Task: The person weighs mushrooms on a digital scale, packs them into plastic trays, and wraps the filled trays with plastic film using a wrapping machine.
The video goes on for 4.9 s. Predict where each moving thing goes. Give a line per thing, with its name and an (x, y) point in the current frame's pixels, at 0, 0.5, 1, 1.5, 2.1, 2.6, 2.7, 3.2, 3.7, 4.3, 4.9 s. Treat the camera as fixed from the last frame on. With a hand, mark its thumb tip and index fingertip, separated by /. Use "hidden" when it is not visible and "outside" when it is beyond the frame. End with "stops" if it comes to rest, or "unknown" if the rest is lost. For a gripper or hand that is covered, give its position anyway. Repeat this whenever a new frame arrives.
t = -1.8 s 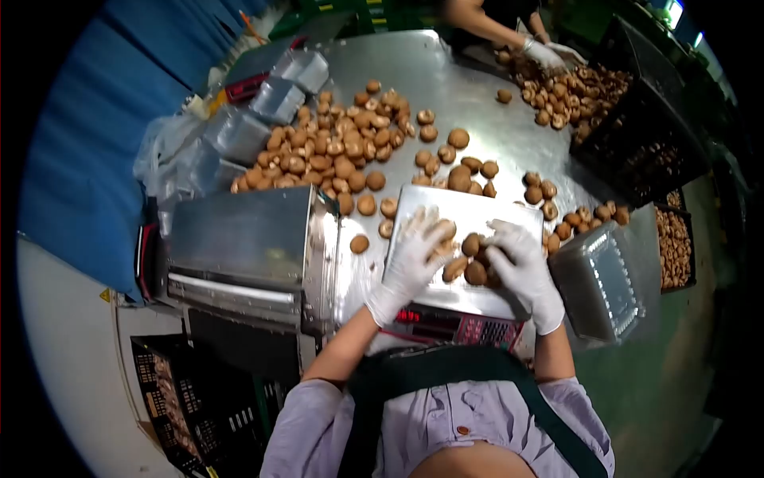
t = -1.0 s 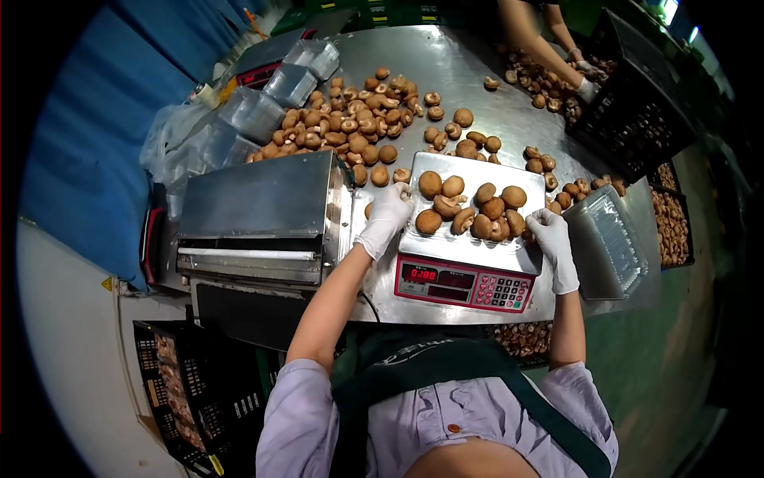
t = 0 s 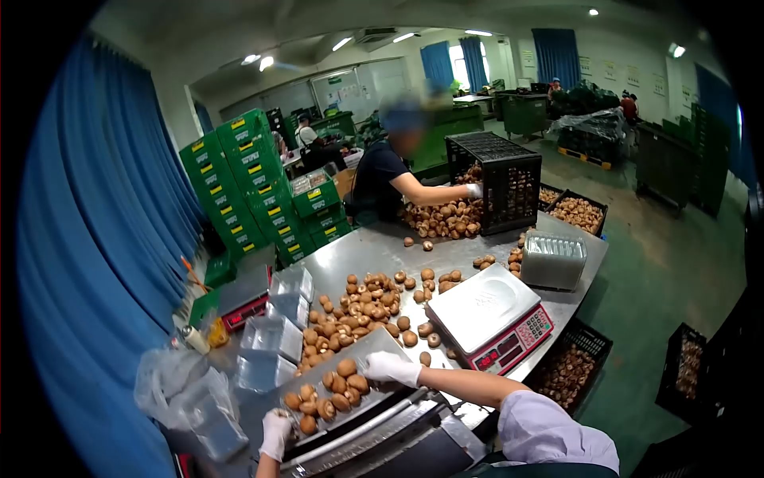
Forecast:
clear plastic tray of mushrooms: (328, 396) (329, 403) (329, 406) (329, 406) (329, 406) (329, 406) (329, 406) (329, 406) (329, 406) (322, 412) (324, 414)
sheet of clear wrapping film: hidden hidden hidden hidden hidden hidden (351, 442) (343, 452) (292, 368) (320, 407) (323, 411)
left hand: (293, 418)/(288, 419) (306, 410)/(292, 382) (328, 423)/(320, 391) (327, 423)/(319, 391) (326, 423)/(319, 391) (298, 435)/(292, 408) (291, 454)/(293, 433) outside (255, 394)/(243, 373) (267, 411)/(283, 419) (278, 428)/(285, 436)
right hand: (363, 371)/(372, 372) (354, 378)/(355, 361) (349, 416)/(329, 390) (348, 416)/(328, 391) (348, 415)/(329, 392) (368, 389)/(358, 376) (394, 393)/(379, 385) (426, 416)/(424, 414) (339, 337)/(321, 323) (351, 367)/(353, 370) (355, 384)/(366, 381)

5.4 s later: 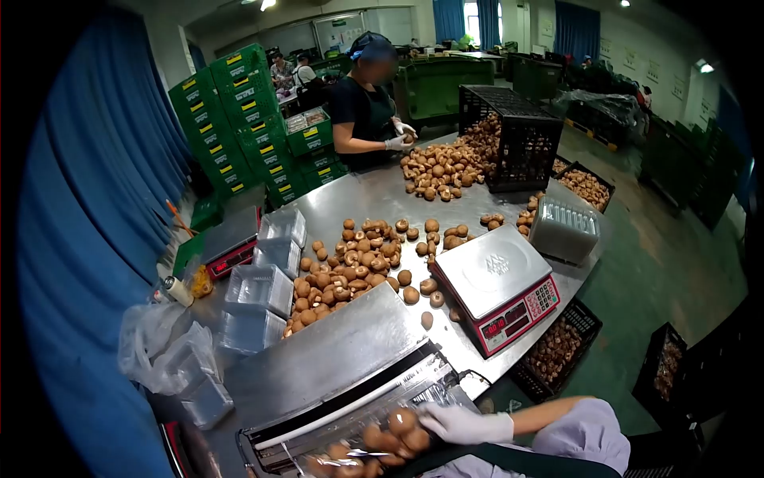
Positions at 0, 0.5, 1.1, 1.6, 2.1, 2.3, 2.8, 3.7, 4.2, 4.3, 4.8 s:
clear plastic tray of mushrooms: (368, 448) (423, 458) (484, 420) (538, 355) (527, 316) (514, 302) (492, 269) (495, 289) (481, 336) (462, 372) outside
sheet of clear wrapping film: (368, 448) (420, 452) (487, 418) (541, 352) (529, 314) (515, 300) (492, 269) (495, 289) (481, 336) (462, 372) outside
left hand: (310, 477)/(323, 475) (360, 474)/(371, 472) (452, 408)/(462, 407) (485, 363)/(493, 359) (470, 332)/(471, 330) (467, 297)/(469, 298) (440, 278)/(428, 274) (465, 311)/(447, 311) (505, 351)/(482, 346) (487, 386)/(466, 380) outside
right hand: (420, 421)/(419, 410) (459, 417)/(464, 412) (505, 367)/(493, 381) (561, 259)/(549, 279) (536, 265)/(522, 286) (520, 252)/(503, 267) (531, 232)/(525, 229) (518, 260)/(511, 258) (503, 299)/(491, 314) (489, 324)/(479, 338) (440, 456)/(437, 465)

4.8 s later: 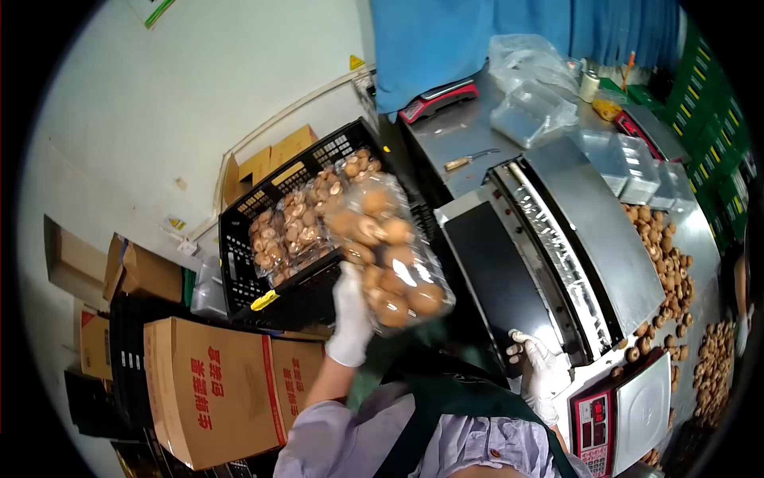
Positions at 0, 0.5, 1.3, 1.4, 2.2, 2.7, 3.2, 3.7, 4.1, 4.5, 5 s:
clear plastic tray of mushrooms: (384, 253) (264, 246) hidden hidden hidden hidden hidden hidden hidden hidden hidden
clear plastic tray: outside outside outside outside outside outside hidden (638, 416) stops
sheet of clear wrapping film: (384, 253) (264, 246) hidden hidden hidden hidden hidden hidden hidden hidden hidden
handful of brown mushrooms: hidden hidden hidden hidden (672, 372) (672, 372) (672, 372) (672, 372) (672, 370) (674, 338) (674, 325)
left hand: (342, 263)/(363, 257) (242, 232)/(250, 240) (415, 220)/(414, 213) (454, 240)/(456, 234) (600, 405)/(603, 402) (618, 352)/(618, 344) (613, 340)/(608, 330) (632, 330)/(621, 329) (649, 315)/(639, 319) (665, 300)/(660, 315) (668, 300)/(664, 313)
right hand: (529, 341)/(517, 336) (477, 306)/(466, 307) (523, 355)/(515, 346) (537, 370)/(531, 359) outside outside unknown

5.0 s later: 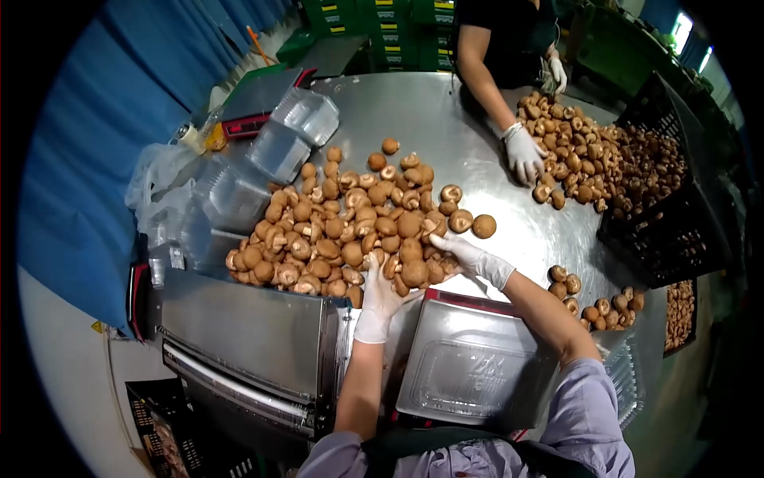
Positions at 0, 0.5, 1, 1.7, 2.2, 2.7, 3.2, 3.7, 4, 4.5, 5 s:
handful of brown mushrooms: (413, 253) (419, 257) (437, 270) (500, 394) (498, 397) (490, 402) stops
small brown mushroom: hidden hidden hidden hidden (450, 378) (386, 347) (394, 331) (388, 352) stops
brown mushroom: hidden hidden hidden hidden hidden (446, 401) (446, 401) (446, 401) (446, 401) (441, 380) (441, 382)
left hand: (368, 253)/(398, 248) (410, 254)/(408, 244) (422, 269)/(421, 248) (489, 389)/(484, 355) (464, 393)/(464, 362) (406, 359)/(392, 331) (378, 342)/(360, 324) (401, 358)/(394, 339) (398, 361)/(393, 342) (432, 355)/(426, 334) (427, 364)/(427, 347)
right hand: (431, 237)/(423, 234) (420, 255)/(421, 235) (434, 272)/(442, 234) (492, 390)/(527, 353) (511, 409)/(542, 374) (520, 411)/(550, 378) (501, 412)/(524, 383) (469, 417)/(483, 402) (441, 405)/(449, 389) (458, 353)/(457, 339) (452, 344)/(453, 337)

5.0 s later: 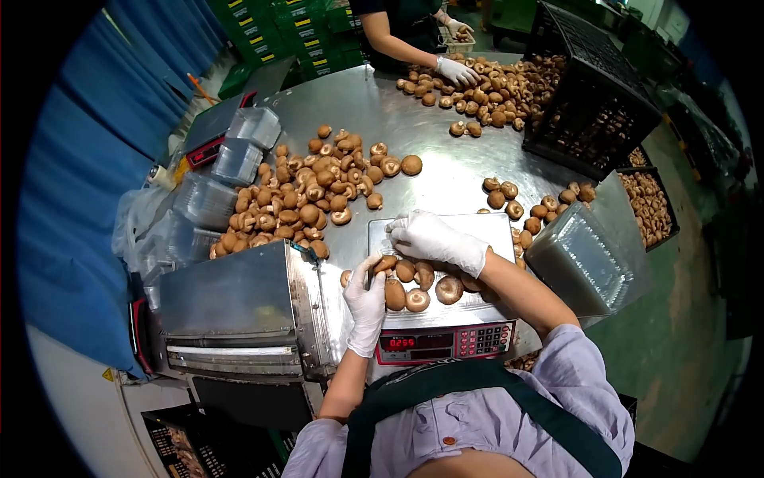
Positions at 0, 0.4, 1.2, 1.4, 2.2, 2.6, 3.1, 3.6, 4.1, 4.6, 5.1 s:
handful of brown mushrooms: (434, 280) (434, 280) (434, 280) (434, 280) (434, 280) (434, 280) (448, 278) stops
brown mushroom: (384, 263) (373, 263) (384, 251) (392, 253) (393, 262) (393, 265) (397, 272) stops
left hand: (383, 273)/(376, 255) (367, 273)/(363, 258) (382, 263)/(377, 248) (393, 270)/(392, 253) (392, 273)/(394, 258) (390, 272)/(388, 248) (391, 266)/(393, 252) (350, 270)/(352, 259) (443, 285)/(442, 258) (443, 284)/(442, 259) (434, 279)/(433, 253)
right hand: (397, 248)/(398, 243) (397, 255)/(393, 244) (493, 275)/(494, 273) (553, 323)/(545, 318) (523, 311)/(530, 300) (517, 289)/(519, 276) (491, 274)/(503, 249) (527, 269)/(531, 255) (459, 273)/(473, 237) (480, 266)/(483, 234) (510, 267)/(517, 236)

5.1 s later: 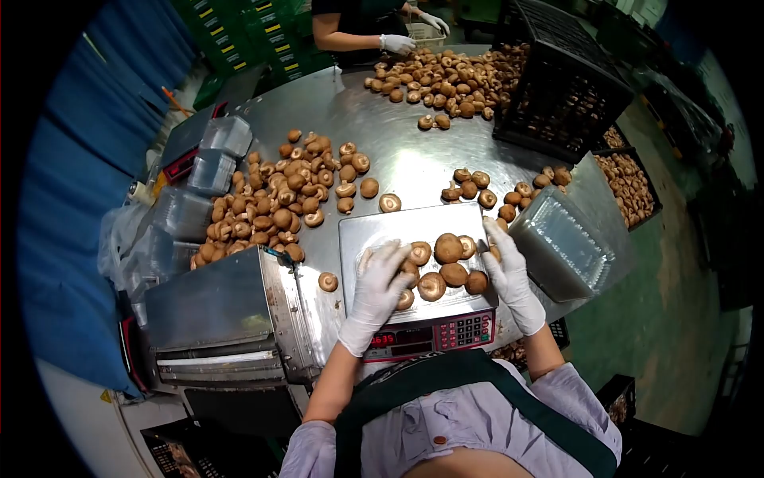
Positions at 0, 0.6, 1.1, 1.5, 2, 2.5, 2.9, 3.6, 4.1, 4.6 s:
clear plastic tray: (426, 270) (426, 270) (415, 302) (314, 330) (196, 307) (196, 314) stops
handful of brown mushrooms: (430, 269) (430, 269) (414, 302) (311, 332) (194, 307) (195, 315) (203, 314) stops
brown mushroom: (370, 267) (370, 267) (360, 291) (260, 324) (166, 301) (170, 309) stops
sheet of clear wrapping film: hidden hidden hidden hidden (218, 365) (218, 365) (218, 365) (217, 366) (147, 287) (206, 303)
left hand: (405, 272)/(402, 247) (333, 280)/(333, 272) (350, 315)/(348, 305) (256, 351)/(255, 337) (168, 320)/(169, 315) (168, 326)/(168, 321) (160, 341)/(162, 333) (174, 380)/(175, 379) (118, 304)/(112, 295) (163, 305)/(172, 298)
right hand: (482, 255)/(488, 224) (507, 246)/(508, 232) (480, 294)/(482, 300) (388, 317)/(396, 318) (229, 299)/(243, 299) (231, 310)/(240, 315) (233, 325)/(243, 319) (267, 384)/(265, 381) (169, 278)/(155, 261) (211, 289)/(222, 282)

